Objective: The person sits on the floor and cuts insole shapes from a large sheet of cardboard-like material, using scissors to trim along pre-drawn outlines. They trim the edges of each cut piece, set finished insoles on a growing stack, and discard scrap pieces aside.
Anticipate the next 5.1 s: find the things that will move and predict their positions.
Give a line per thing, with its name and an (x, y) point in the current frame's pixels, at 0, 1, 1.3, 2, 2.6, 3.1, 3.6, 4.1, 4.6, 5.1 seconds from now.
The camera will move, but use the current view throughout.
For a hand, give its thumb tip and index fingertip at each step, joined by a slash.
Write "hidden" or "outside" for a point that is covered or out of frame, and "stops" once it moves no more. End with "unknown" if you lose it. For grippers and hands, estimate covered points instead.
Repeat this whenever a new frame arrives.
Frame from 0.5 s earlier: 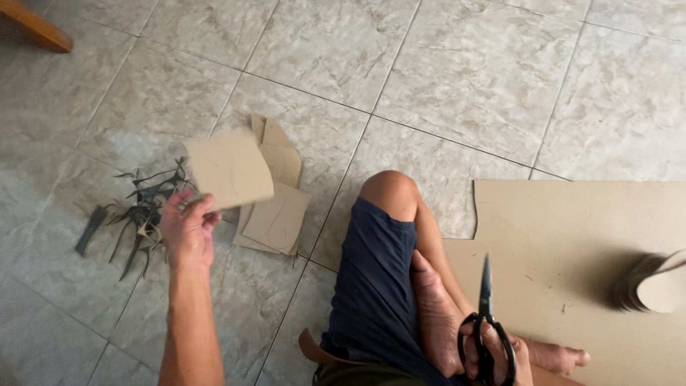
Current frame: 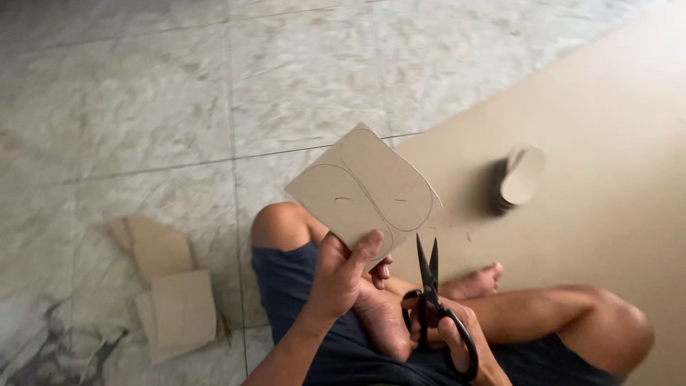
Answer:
black scissors: (431, 297) (431, 314) (426, 314) (434, 327) (431, 334) (440, 323) (443, 331) stops
cardboard piece with drawn insole outlines: (362, 195) (400, 215) (401, 217) (406, 249) (410, 254) (416, 265) (416, 283) (419, 299) (418, 315) (400, 323)
left hand: (376, 237)/(382, 238) (405, 263)/(409, 287) (406, 262)/(409, 288) (403, 278)/(402, 303) (403, 278)/(409, 302) (409, 274)/(409, 300) (406, 270)/(400, 294) (414, 278)/(413, 295) (420, 290)/(426, 293) (412, 299)/(418, 302)
right hand: (448, 328)/(411, 307) (425, 343)/(412, 306) (413, 346)/(416, 318) (415, 332)/(415, 307) (414, 339)/(416, 322) (427, 337)/(426, 313) (421, 343)/(424, 326) (429, 345)/(431, 336) (426, 346)/(424, 330) (420, 350)/(421, 330)

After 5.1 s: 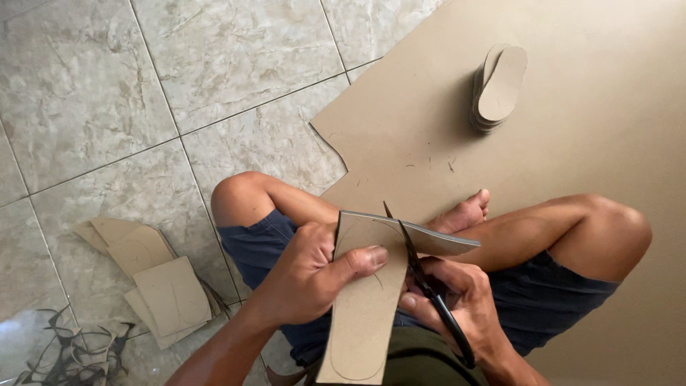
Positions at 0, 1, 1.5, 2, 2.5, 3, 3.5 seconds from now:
cardboard piece with drawn insole outlines: (367, 284) (350, 246) (344, 263) (335, 259) (330, 248) (325, 237) (328, 213)
left hand: (375, 256)/(387, 255) (401, 263)/(410, 256) (380, 255)/(381, 251) (376, 250)/(386, 267) (366, 244)/(375, 252) (362, 249)/(372, 243) (341, 228)/(345, 218)
right hand: (404, 300)/(404, 277) (416, 295)/(410, 273) (417, 305)/(402, 269) (417, 309)/(398, 272) (417, 312)/(404, 283) (423, 320)/(397, 280) (416, 328)/(405, 299)

